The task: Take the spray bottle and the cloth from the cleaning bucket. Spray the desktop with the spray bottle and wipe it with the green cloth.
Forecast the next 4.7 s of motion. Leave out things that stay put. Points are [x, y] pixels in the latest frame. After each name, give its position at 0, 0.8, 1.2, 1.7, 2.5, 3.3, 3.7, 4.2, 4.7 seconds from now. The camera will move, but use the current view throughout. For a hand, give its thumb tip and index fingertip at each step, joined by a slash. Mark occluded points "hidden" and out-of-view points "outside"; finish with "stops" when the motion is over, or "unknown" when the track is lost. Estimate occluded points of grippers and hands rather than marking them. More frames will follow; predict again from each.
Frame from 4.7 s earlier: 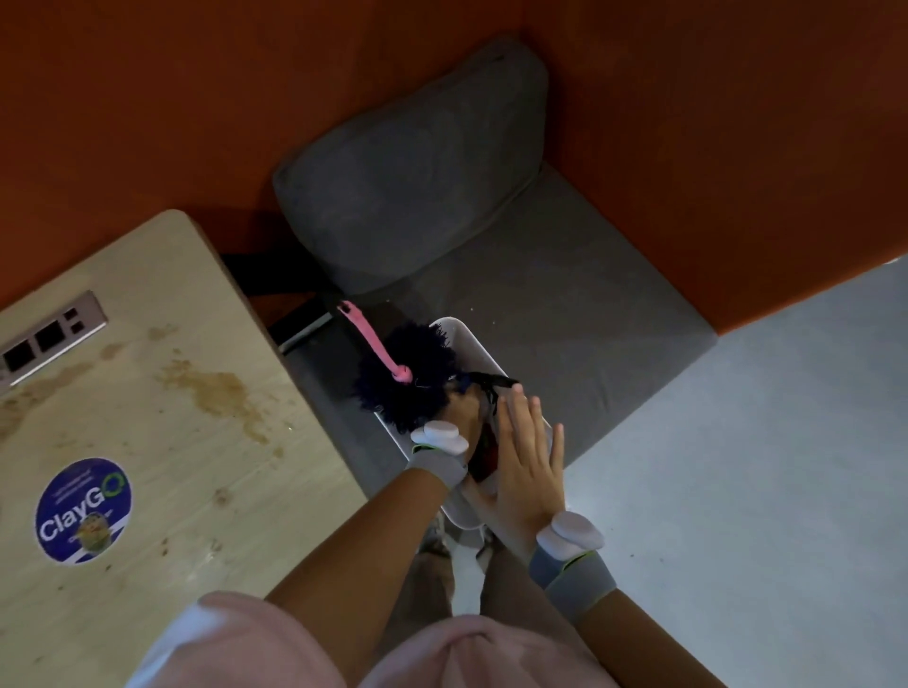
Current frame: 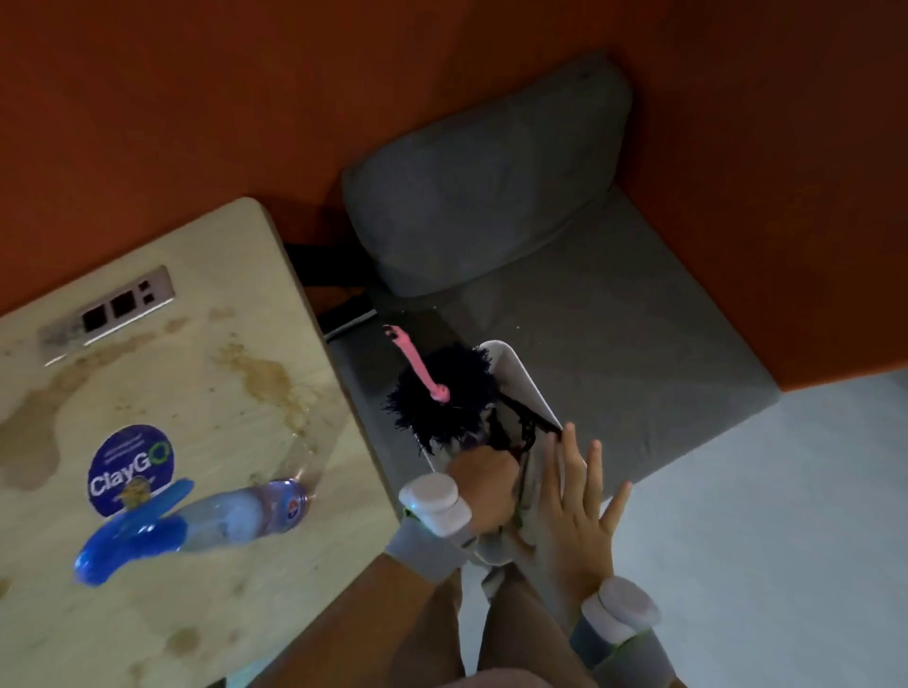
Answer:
clear spray bottle with blue trigger: [206, 522] [206, 522] [206, 522] [206, 522] [212, 492] [63, 536] [5, 478] [50, 441] [57, 443]
left hand: [502, 484]/[495, 496] outside outside outside outside outside outside outside outside
right hand: [496, 529]/[542, 446] outside outside outside [97, 508]/[172, 441] outside outside outside outside

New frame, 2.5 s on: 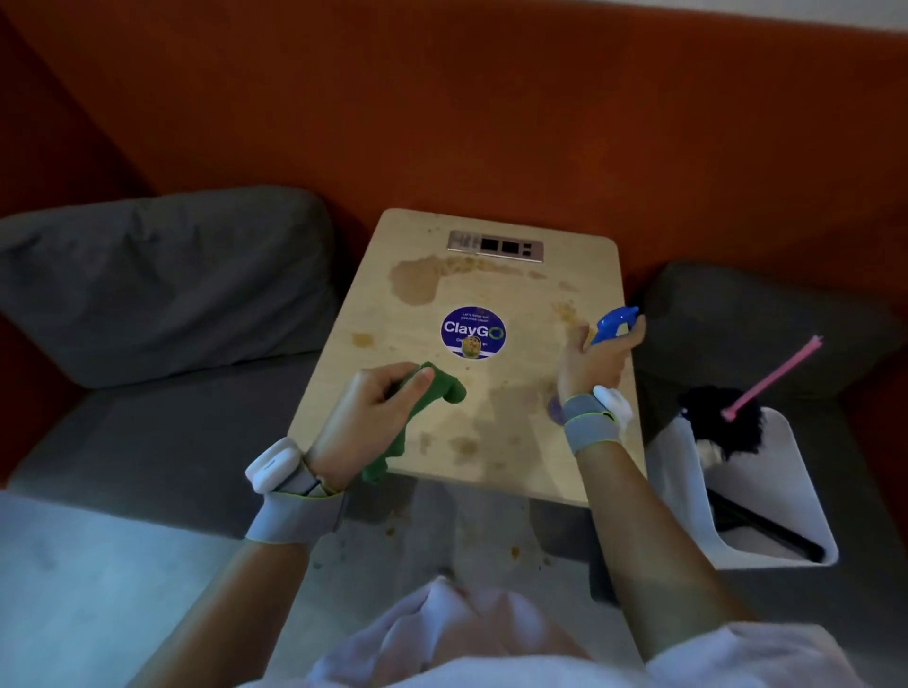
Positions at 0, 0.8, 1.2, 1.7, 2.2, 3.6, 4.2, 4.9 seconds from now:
clear spray bottle with blue trigger: [590, 363] [490, 331] [441, 287] [437, 288] [436, 292] [437, 330] [440, 354] [439, 439]
green cloth: [423, 400] [350, 261] [359, 249] [386, 227] [386, 225] [409, 216] [421, 261] [379, 343]
left hand: [425, 366]/[443, 387] [340, 215]/[350, 210] [366, 213]/[365, 206] [394, 237]/[390, 225] [387, 239]/[387, 221] [428, 227]/[440, 219] [422, 305]/[455, 280] [368, 411]/[413, 371]
right hand: [583, 320]/[639, 315] [466, 230]/[469, 256] [416, 197]/[423, 223] [422, 206]/[425, 227] [426, 207]/[422, 230] [447, 243]/[435, 265] [459, 262]/[448, 287] [462, 334]/[451, 355]

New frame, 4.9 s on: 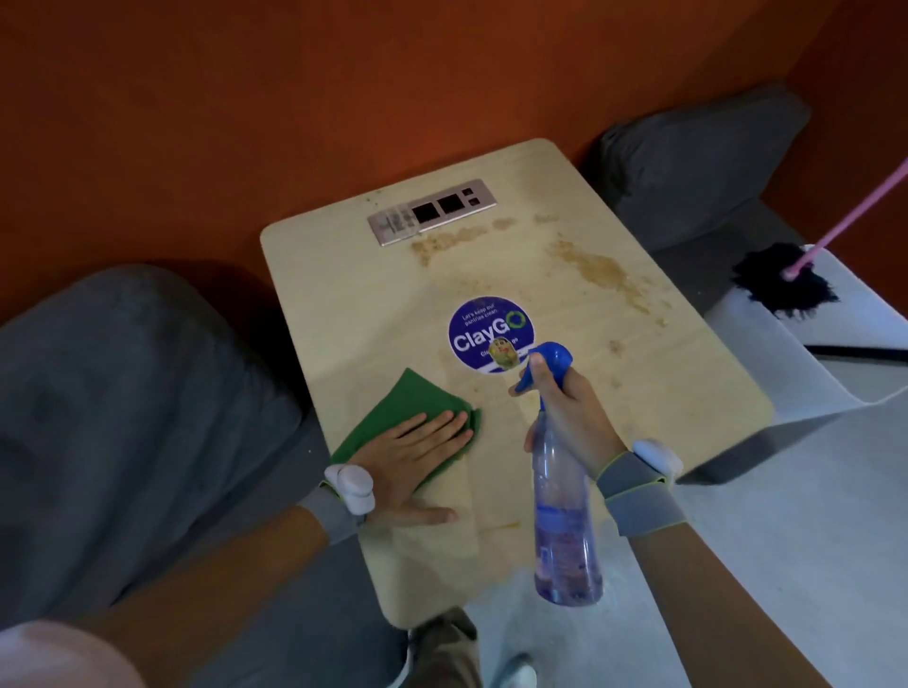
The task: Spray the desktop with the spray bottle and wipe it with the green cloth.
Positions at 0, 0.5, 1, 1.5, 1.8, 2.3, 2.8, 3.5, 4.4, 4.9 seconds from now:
clear spray bottle with blue trigger: [560, 485] [656, 636] outside outside outside outside [689, 669] [563, 442] [507, 311] [507, 312]
green cloth: [406, 418] [480, 494] [537, 493] [568, 479] [599, 477] [463, 461] [488, 453] [394, 284] [375, 194] [406, 180]
left hand: [459, 511]/[469, 424] [556, 590]/[551, 487] [586, 525]/[605, 484] [613, 498]/[634, 461] [631, 482]/[629, 459] [425, 444]/[432, 418] [526, 485]/[507, 434] [407, 315]/[389, 276] [405, 204]/[373, 185] [425, 193]/[405, 175]
right hand: [531, 355]/[519, 384] [631, 480]/[603, 513] [690, 529]/[663, 564] [716, 546]/[689, 573] [698, 534]/[673, 569] [679, 532]/[656, 567] [655, 502]/[632, 540] [521, 325]/[519, 338] [468, 217]/[472, 249] [476, 222]/[477, 253]

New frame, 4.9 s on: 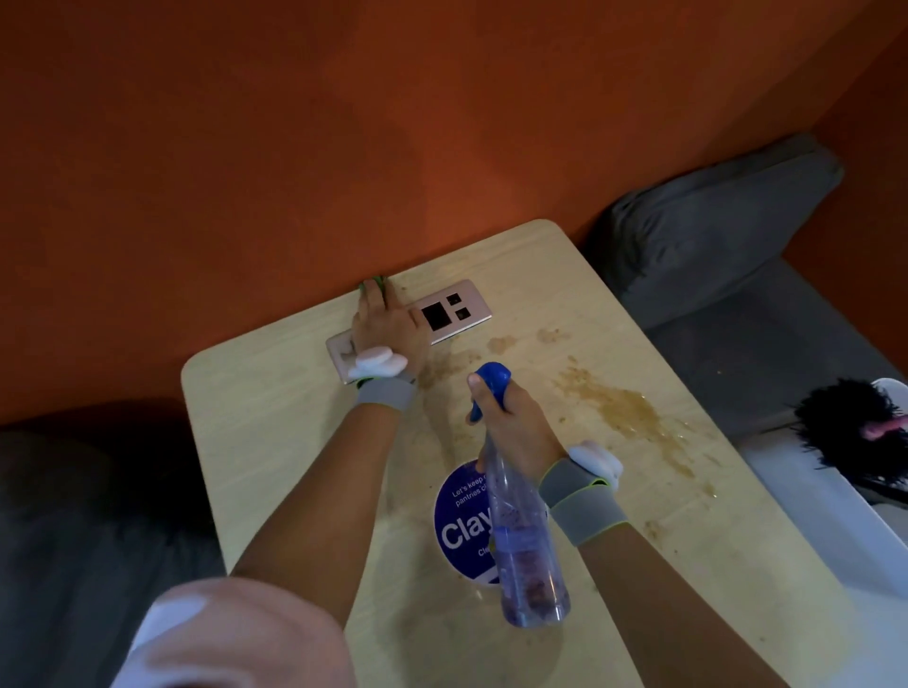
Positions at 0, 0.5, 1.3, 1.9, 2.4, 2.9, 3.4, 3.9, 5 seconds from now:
clear spray bottle with blue trigger: [516, 508] [525, 523] [518, 527] [519, 521] [577, 547] [594, 562] [606, 594] outside outside
green cloth: [377, 291] [438, 344] [340, 366] [358, 361] [428, 338] [485, 396] [455, 373] [666, 565] [502, 531]
left hand: [402, 309]/[376, 281] [421, 331]/[464, 315] [373, 397]/[356, 360] [387, 397]/[358, 357] [427, 371]/[432, 342] [463, 392]/[501, 377] [472, 422]/[469, 372] [659, 647]/[684, 572] [484, 585]/[495, 521]
right hand: [471, 374]/[473, 408] [469, 385]/[470, 415] [468, 390]/[472, 411] [474, 386]/[481, 412] [542, 404]/[538, 440] [555, 412]/[551, 437] [568, 435]/[561, 464] [767, 576]/[736, 619] outside

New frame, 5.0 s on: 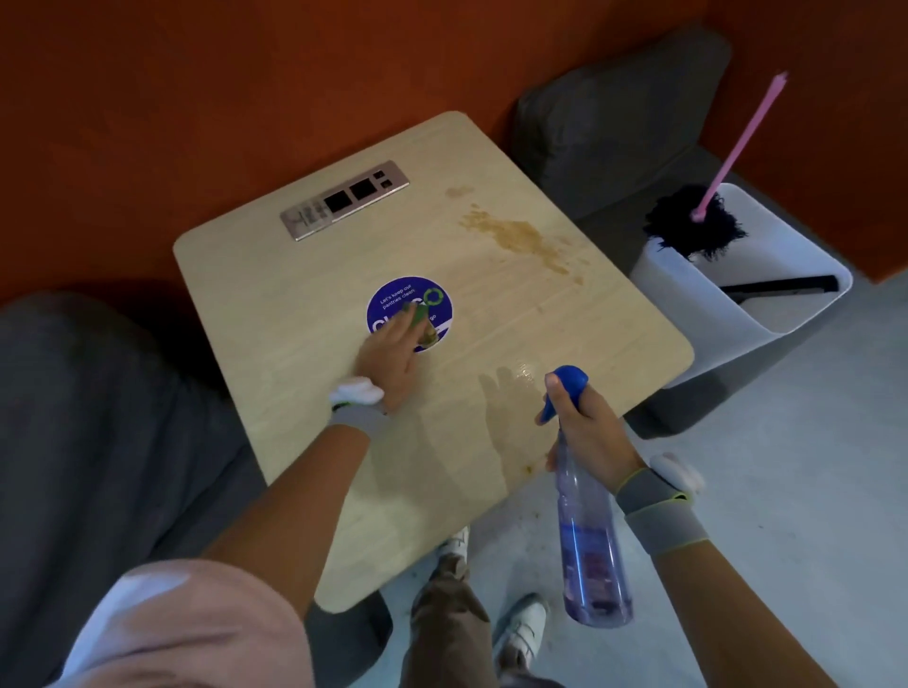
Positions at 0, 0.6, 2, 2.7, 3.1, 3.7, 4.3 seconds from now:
clear spray bottle with blue trigger: [585, 506] [655, 544] [576, 304] [562, 276] [573, 300] [571, 290] [545, 253]
green cloth: [417, 318] [534, 407] [412, 202] [412, 206] [415, 207] stops
left hand: [403, 350]/[415, 319] [508, 443]/[527, 407] [419, 228]/[412, 195] [423, 231]/[416, 199] [425, 233]/[419, 201] stops
right hand: [548, 373]/[548, 411] [617, 397]/[611, 439] [524, 199]/[536, 235] [514, 188]/[522, 228] [515, 221]/[527, 254] [515, 209]/[527, 244] [488, 167]/[499, 210]

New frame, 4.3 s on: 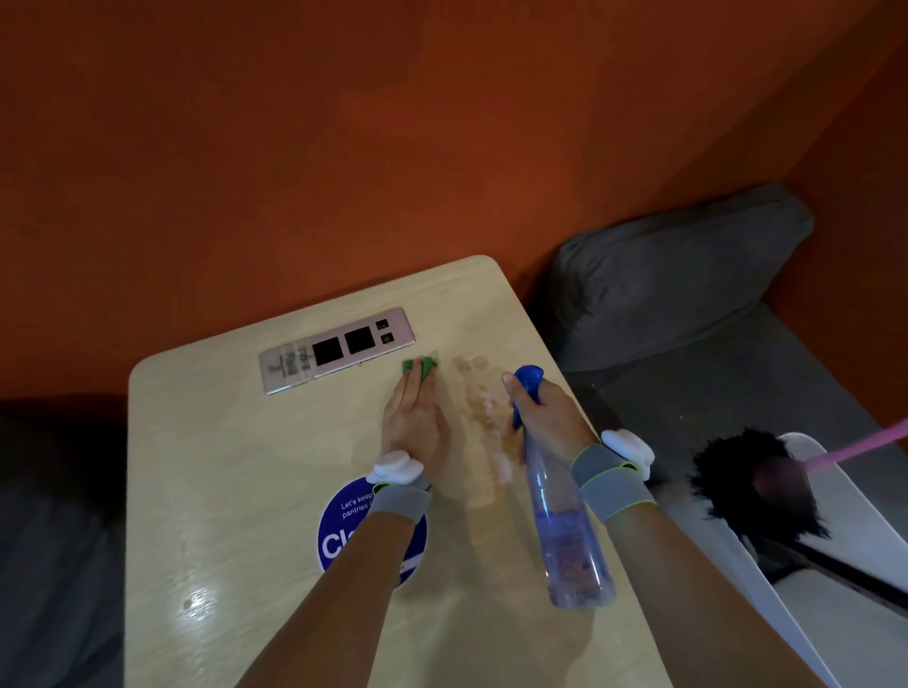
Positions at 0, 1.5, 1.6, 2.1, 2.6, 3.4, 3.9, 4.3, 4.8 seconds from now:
clear spray bottle with blue trigger: [556, 496] outside outside outside outside [671, 686] [619, 547] [676, 626] outside
green cloth: [418, 369] [635, 545] [654, 575] [703, 687] outside [484, 387] [495, 317] [603, 417] [688, 572]
left hand: [421, 411]/[426, 369] [658, 650]/[653, 541] [674, 686]/[668, 569] outside outside [482, 408]/[483, 362] [479, 339]/[500, 304] [575, 441]/[605, 411] [649, 610]/[678, 593]
right hand: [503, 371]/[510, 412] [728, 611]/[711, 643] [741, 642]/[727, 674] outside outside [630, 497]/[625, 529] [585, 402]/[582, 431] [646, 466]/[637, 498] [756, 662]/outside

